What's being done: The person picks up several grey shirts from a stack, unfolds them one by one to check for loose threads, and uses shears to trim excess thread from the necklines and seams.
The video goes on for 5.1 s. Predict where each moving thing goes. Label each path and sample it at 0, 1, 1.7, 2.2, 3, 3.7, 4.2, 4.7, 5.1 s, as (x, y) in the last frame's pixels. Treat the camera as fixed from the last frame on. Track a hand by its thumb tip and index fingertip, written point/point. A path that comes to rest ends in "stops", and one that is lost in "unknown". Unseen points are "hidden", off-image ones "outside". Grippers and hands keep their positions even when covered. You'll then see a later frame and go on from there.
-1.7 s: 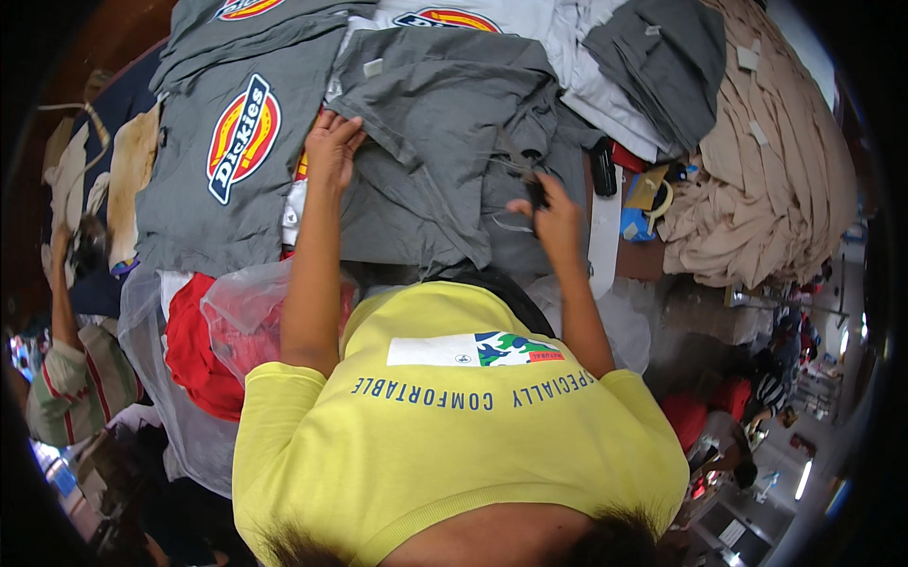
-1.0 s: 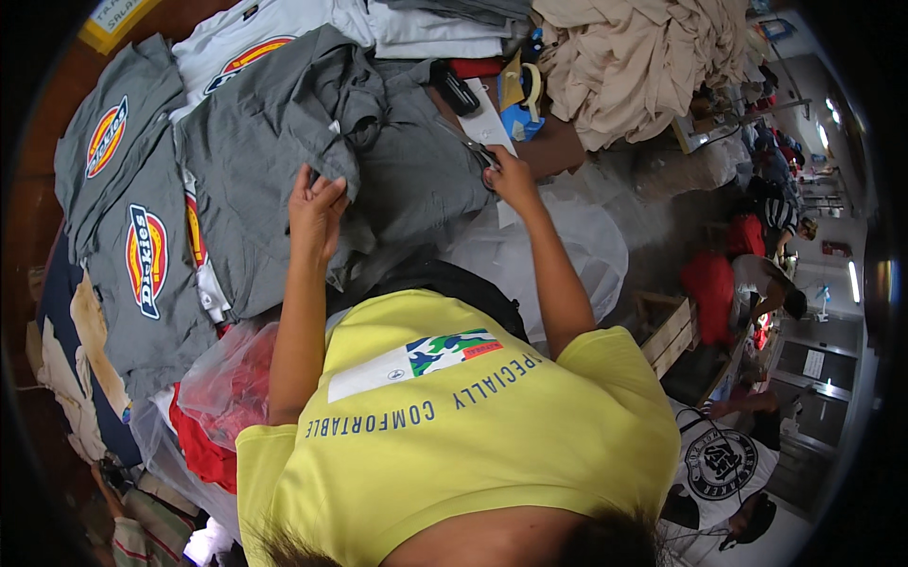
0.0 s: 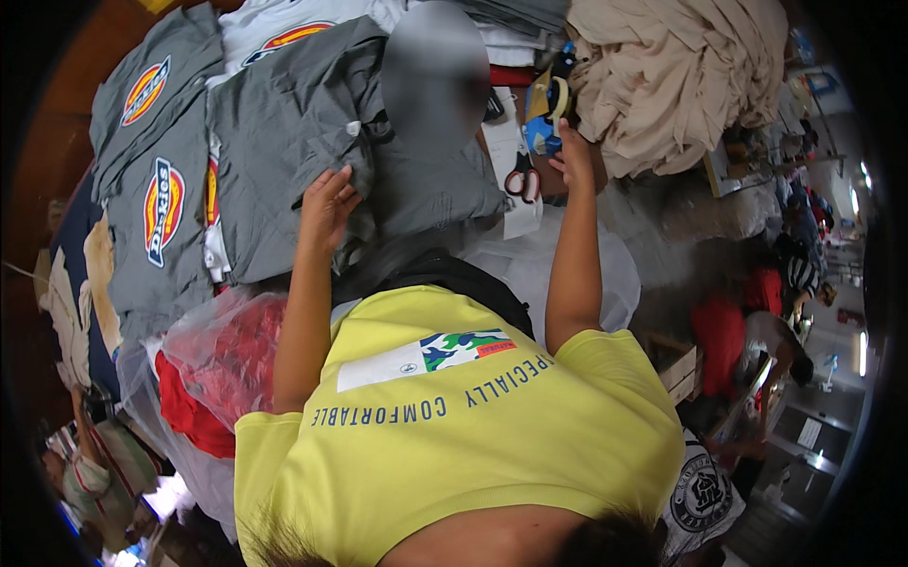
grey T-shirt: (305, 135) (301, 145) (296, 146) (295, 142) (302, 154) (304, 126) (301, 133) (296, 148) (297, 153)
small piece of masking tape: hidden (567, 143) (336, 168) (326, 161) (224, 148) stops
small piece of masking tape: hidden hidden hidden hidden hidden hidden (559, 142) (567, 148) (322, 191)
left hand: (348, 170)/(343, 177) (330, 150)/(345, 152) (312, 175)/(317, 194) (278, 165)/(300, 163) (307, 209)/(312, 211) (314, 210)/(312, 212) (311, 209)/(310, 210) (301, 200)/(306, 202) (288, 202)/(297, 201)
right hand: (562, 119)/(554, 129) (567, 144)/(571, 148) (337, 164)/(349, 170) (330, 174)/(337, 181) (358, 147)/(366, 129) (566, 116)/(568, 130) (559, 140)/(557, 146) (565, 148)/(565, 148) (332, 187)/(335, 197)

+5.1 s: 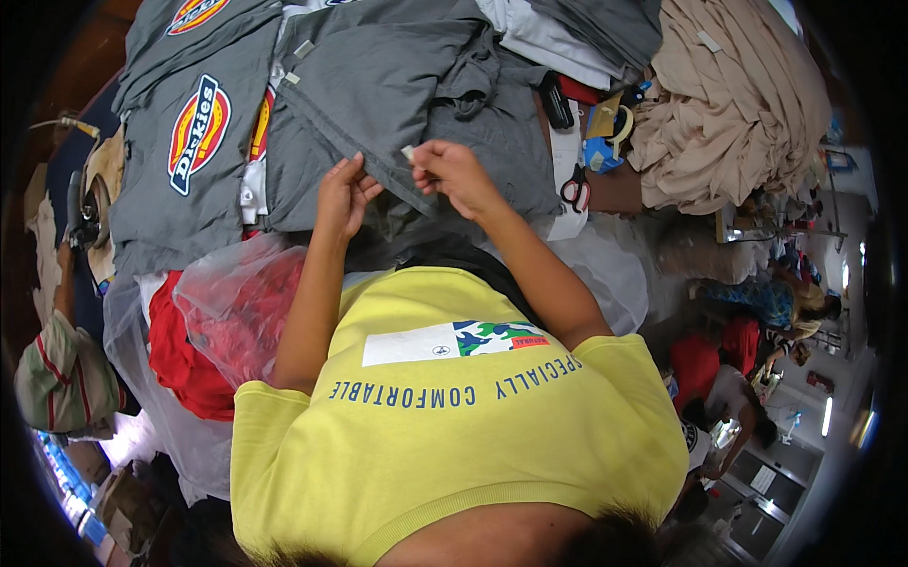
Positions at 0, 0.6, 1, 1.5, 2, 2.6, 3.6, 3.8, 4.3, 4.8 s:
grey T-shirt: (380, 106) (376, 109) (377, 109) (378, 107) (380, 91) (427, 94) (414, 113) (419, 106) (413, 108) (409, 131)
small piece of masking tape: (409, 152) (381, 158) (384, 149) (372, 143) hidden hidden hidden hidden hidden hidden
left hand: (357, 154)/(366, 155) (353, 164)/(362, 170) (352, 153)/(365, 157) (335, 145)/(350, 141) (451, 185)/(434, 156) (412, 205)/(411, 190) (291, 177)/(303, 174) (293, 175)/(308, 171) (261, 187)/(253, 179) (277, 219)/(278, 204)
right hand: (417, 151)/(415, 162) (380, 160)/(393, 171) (384, 155)/(403, 172) (413, 155)/(422, 154) (438, 57)/(434, 67) (588, 111)/(592, 111) (547, 92)/(543, 96) (596, 95)/(590, 93) (616, 136)/(614, 120) (587, 181)/(585, 165)

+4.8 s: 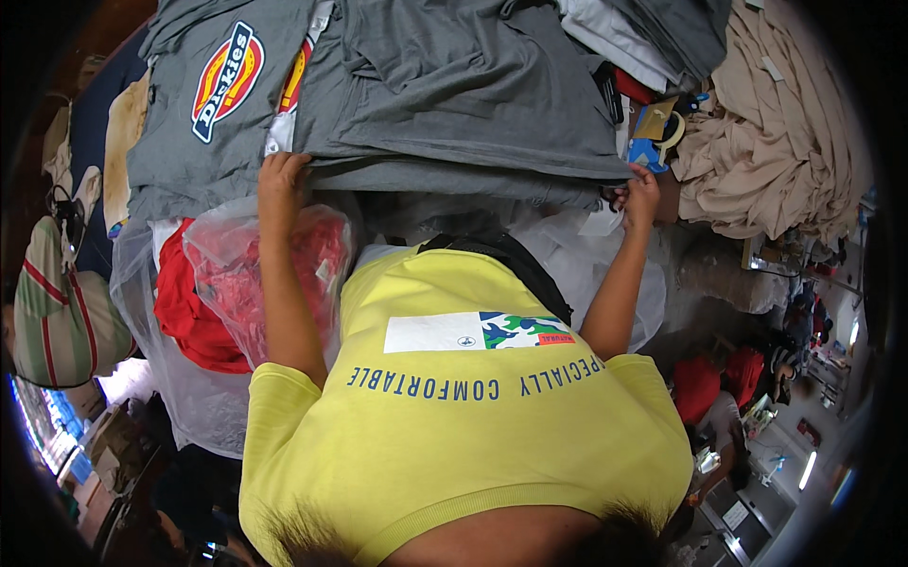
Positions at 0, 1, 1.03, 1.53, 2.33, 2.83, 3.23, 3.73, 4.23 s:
grey T-shirt: (454, 99) (457, 56) (460, 55) (481, 63) (503, 70) (492, 69) (488, 74) (489, 91) (485, 95)
left hand: (303, 173)/(306, 158) (380, 98)/(391, 108) (385, 101)/(396, 110) (474, 136)/(477, 152) (515, 150)/(491, 176) (497, 165)/(504, 170) (504, 195)/(513, 175) (472, 190)/(474, 193) (454, 191)/(447, 202)
right hand: (628, 182)/(630, 166) (458, 121)/(454, 124) (464, 122)/(460, 125) (532, 125)/(526, 124) (607, 130)/(585, 121) (513, 162)/(512, 153) (511, 159)/(513, 147) (529, 200)/(533, 198) (513, 210)/(518, 213)

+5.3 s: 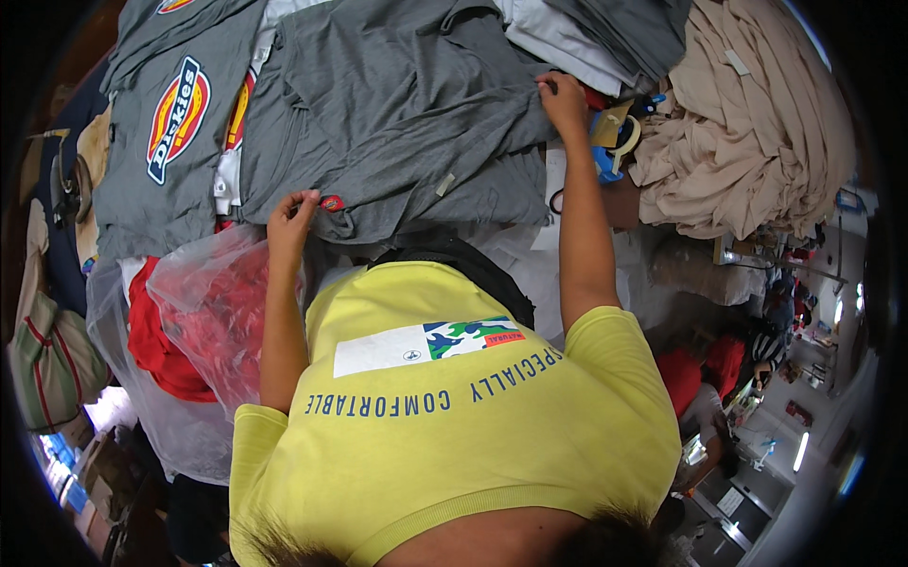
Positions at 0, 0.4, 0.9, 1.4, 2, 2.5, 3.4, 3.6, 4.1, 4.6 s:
grey T-shirt: (411, 120) (408, 118) (400, 112) (408, 110) (387, 186) (375, 110) outside (365, 0) (373, 46) (414, 68)
left hand: (311, 204)/(314, 195) (304, 212)/(306, 190) (274, 195)/(276, 171) (276, 200)/(268, 173) (179, 298)/(177, 244) (269, 114)/(244, 112) unknown
right hand: (543, 86)/(543, 79) (568, 88)/(562, 80) (579, 115)/(577, 108) (549, 109)/(555, 98) (626, 227)/(610, 216) (476, 110)/(485, 110) (803, 243)/(836, 212) (635, 140)/(637, 106) (748, 86)/(760, 74) (770, 77)/(770, 59)

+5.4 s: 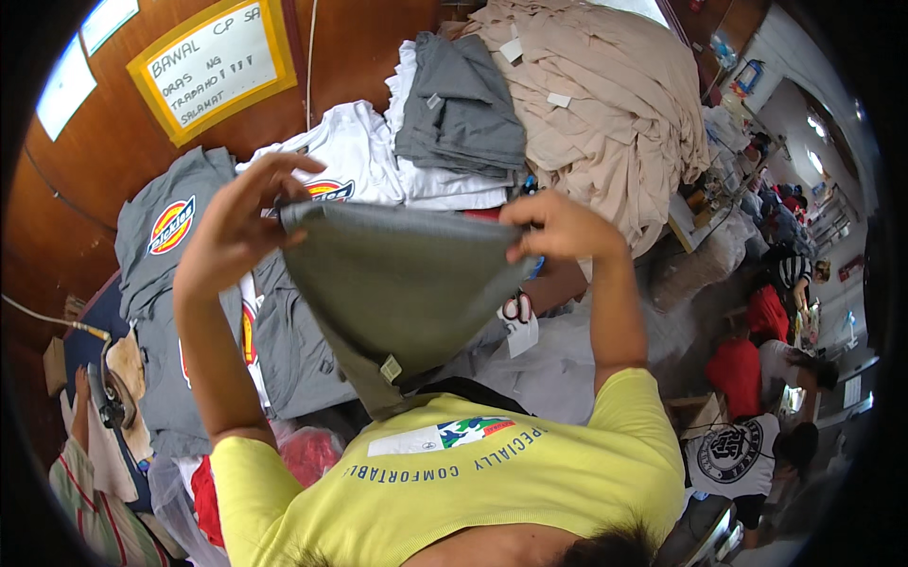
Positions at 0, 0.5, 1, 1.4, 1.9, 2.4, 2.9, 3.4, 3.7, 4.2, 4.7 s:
grey T-shirt: (397, 283) (458, 131) stops
grey T-shirt: (301, 347) (301, 347) (301, 347) (301, 347) (301, 347) (349, 318) (359, 332) (327, 313) (373, 310) stops
left hand: (298, 222)/(319, 165) (483, 188)/(457, 137) (406, 316)/(393, 266) (471, 320)/(454, 278) (364, 372)/(366, 359) (290, 393)/(276, 384) (262, 408)/(262, 404) (67, 338)/(56, 320) (176, 211)/(165, 192) (268, 387)/(257, 375) (274, 369)/(267, 377)
right hand: (519, 248)/(504, 230) (426, 204)/(418, 138) (383, 367)/(358, 277) (487, 323)/(413, 269) (444, 320)/(441, 307) (482, 327)/(482, 307) (519, 311)/(509, 298) (615, 108)/(607, 89) (474, 109)/(475, 105) (525, 322)/(529, 322) (494, 302)/(501, 296)

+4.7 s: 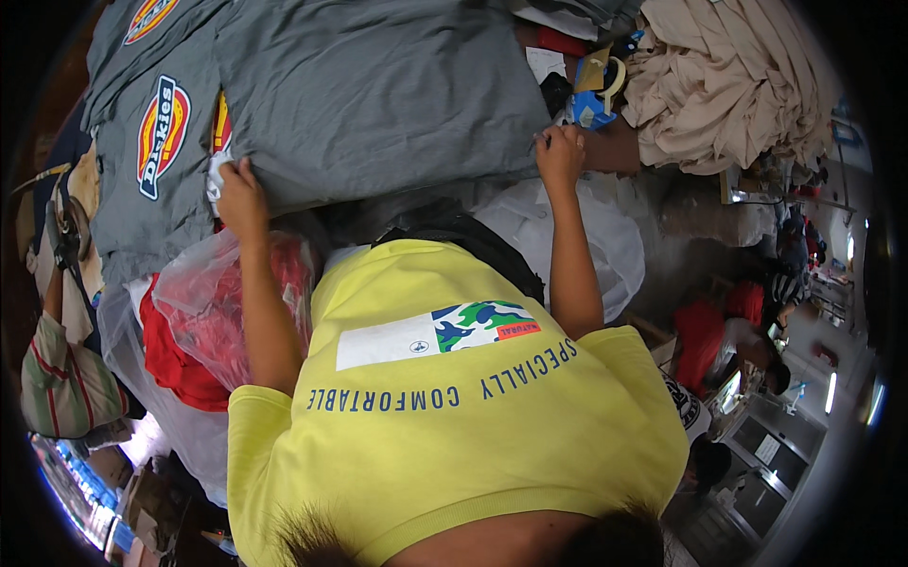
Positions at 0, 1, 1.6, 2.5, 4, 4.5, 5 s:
grey T-shirt: (383, 99) (377, 88) (369, 100) (379, 92) (366, 87) stops
left hand: (246, 159)/(236, 169) (316, 160)/(299, 137) (306, 181)/(266, 153) (242, 201)/(244, 176) (350, 167)/(336, 136) (304, 174)/(276, 149) (301, 174)/(262, 154)
right hand: (537, 137)/(547, 134) (482, 149)/(476, 138) (470, 161)/(466, 137) (538, 155)/(536, 140) (415, 142)/(410, 111) (442, 128)/(466, 92) (491, 118)/(543, 95)

